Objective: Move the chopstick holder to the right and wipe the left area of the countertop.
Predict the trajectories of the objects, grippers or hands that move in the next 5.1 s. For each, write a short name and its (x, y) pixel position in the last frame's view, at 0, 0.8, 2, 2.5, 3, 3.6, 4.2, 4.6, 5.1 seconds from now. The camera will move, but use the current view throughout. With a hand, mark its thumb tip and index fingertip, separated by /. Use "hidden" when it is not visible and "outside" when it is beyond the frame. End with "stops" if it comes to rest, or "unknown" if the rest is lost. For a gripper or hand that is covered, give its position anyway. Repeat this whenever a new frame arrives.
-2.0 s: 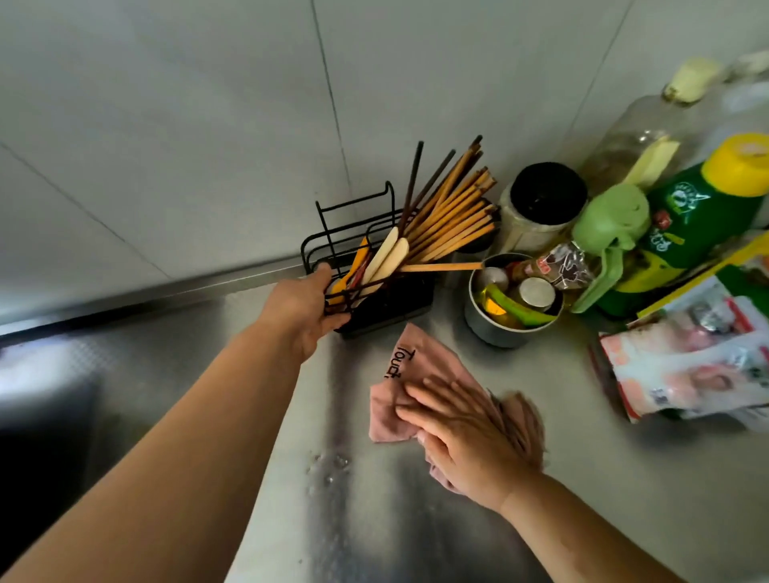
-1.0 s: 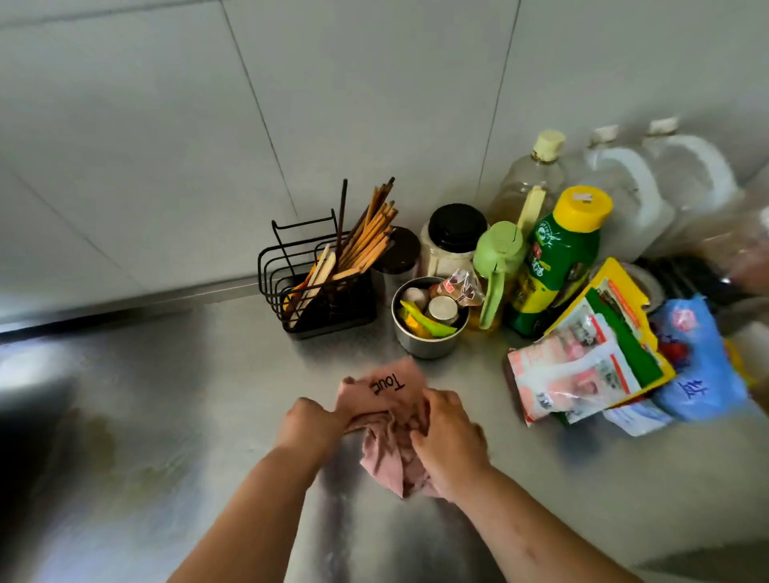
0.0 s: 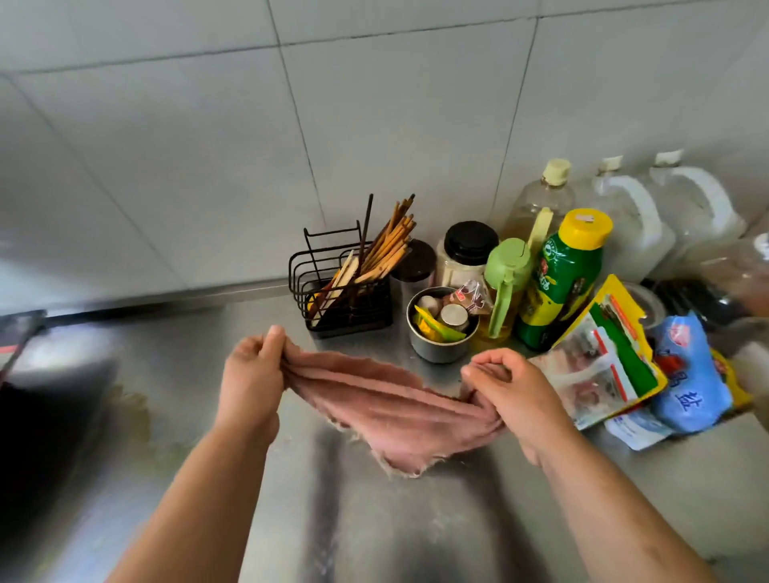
pink cleaning cloth: (394, 411) (367, 413) outside (231, 314) (215, 304) (109, 322) (107, 346) (135, 337) (48, 470)
left hand: (280, 330)/(296, 349) (125, 485)/(133, 476) (9, 528)/(24, 525) (41, 393)/(54, 388) (43, 374)/(56, 367) outside outside/(10, 385) outside outside
right hand: (460, 372)/(470, 368) (348, 394)/(401, 366) outside/(177, 516) (231, 309)/(239, 280) (194, 310)/(202, 286) (80, 351)/(64, 325) (84, 368)/(77, 350) (108, 346)/(113, 329) outside

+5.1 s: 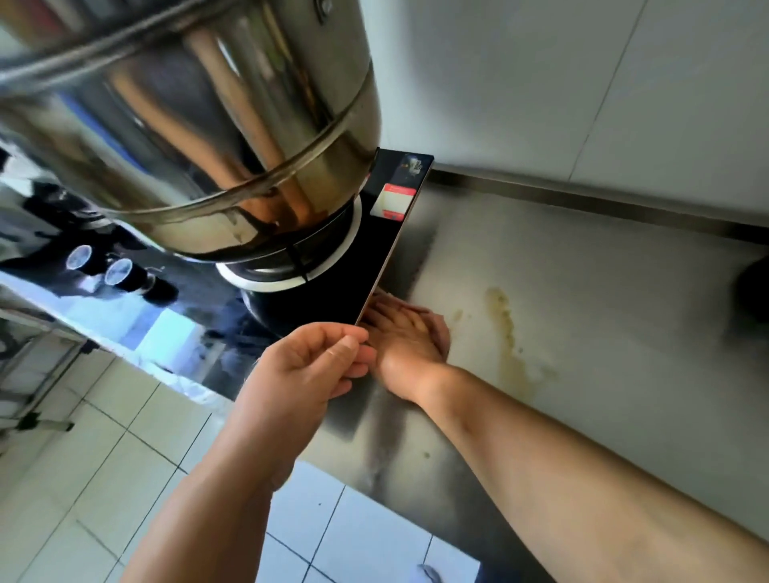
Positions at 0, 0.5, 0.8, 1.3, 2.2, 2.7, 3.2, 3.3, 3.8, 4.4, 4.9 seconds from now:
pink cleaning cloth: (411, 327) (353, 457) (492, 509) (568, 348) (452, 389) (503, 333) outside (666, 397) outside outside outside
left hand: (349, 339)/(370, 337) (312, 414)/(333, 413) (390, 407)/(407, 410) (404, 389)/(419, 391) (436, 302)/(449, 303) (504, 295)/(521, 300) (535, 350)/(554, 361) (539, 361)/(558, 372) (584, 386)/(599, 399) (668, 370)/(681, 379) outside
right hand: (351, 338)/(346, 311) (313, 492)/(295, 447) (452, 562)/(438, 485) (524, 315)/(583, 290) (423, 409)/(414, 371) (463, 349)/(465, 318) outside (610, 381)/(628, 355) outside outside outside

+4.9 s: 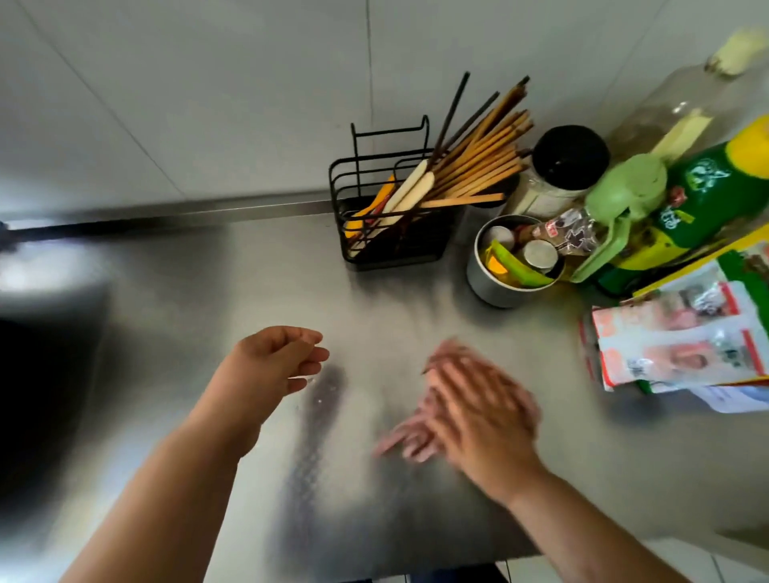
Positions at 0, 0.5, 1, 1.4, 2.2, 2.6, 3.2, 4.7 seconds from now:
pink cleaning cloth: (463, 403) (524, 425) (434, 464) (306, 481) (257, 431) (292, 457) (308, 458) (336, 384)
left hand: (308, 339)/(321, 338) (400, 332)/(413, 331) (322, 416)/(333, 415) (305, 445)/(313, 433) (116, 396)/(120, 371) (112, 393)/(120, 375) (141, 391)/(146, 380) (281, 408)/(275, 405)
right hand: (435, 410)/(437, 373) (500, 432)/(500, 383) (401, 489)/(388, 455) (300, 436)/(315, 402) (309, 371)/(316, 383) (310, 414)/(337, 389) (359, 464)/(403, 430) (372, 351)/(391, 328)

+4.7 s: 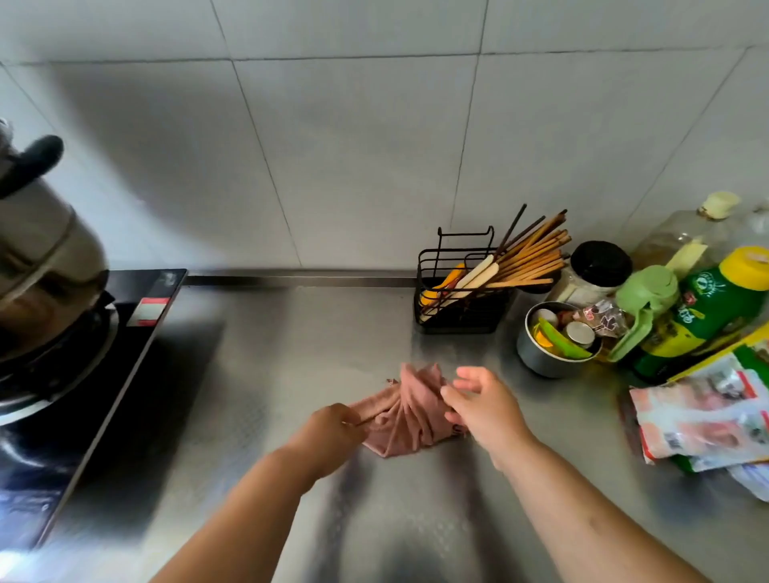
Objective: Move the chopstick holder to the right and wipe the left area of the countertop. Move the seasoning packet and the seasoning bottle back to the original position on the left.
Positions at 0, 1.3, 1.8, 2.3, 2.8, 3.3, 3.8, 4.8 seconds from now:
pink cleaning cloth: (408, 415) (167, 444) outside outside hidden hidden hidden hidden
bunch of seasoning packets: (709, 415) (709, 415) (709, 415) (709, 415) (709, 415) (709, 415) (709, 415) (691, 421)
left hand: (369, 424)/(360, 424) (175, 435)/(183, 433) outside (24, 438)/(34, 435) (301, 398)/(309, 398) (568, 435)/(576, 437) (729, 470)/(659, 419) (725, 445)/(707, 440)
right hand: (440, 390)/(455, 375) (281, 420)/(268, 418) (188, 469)/(172, 475) (281, 439)/(269, 441) (450, 442)/(446, 442) (717, 510)/(725, 505) outside (767, 491)/outside

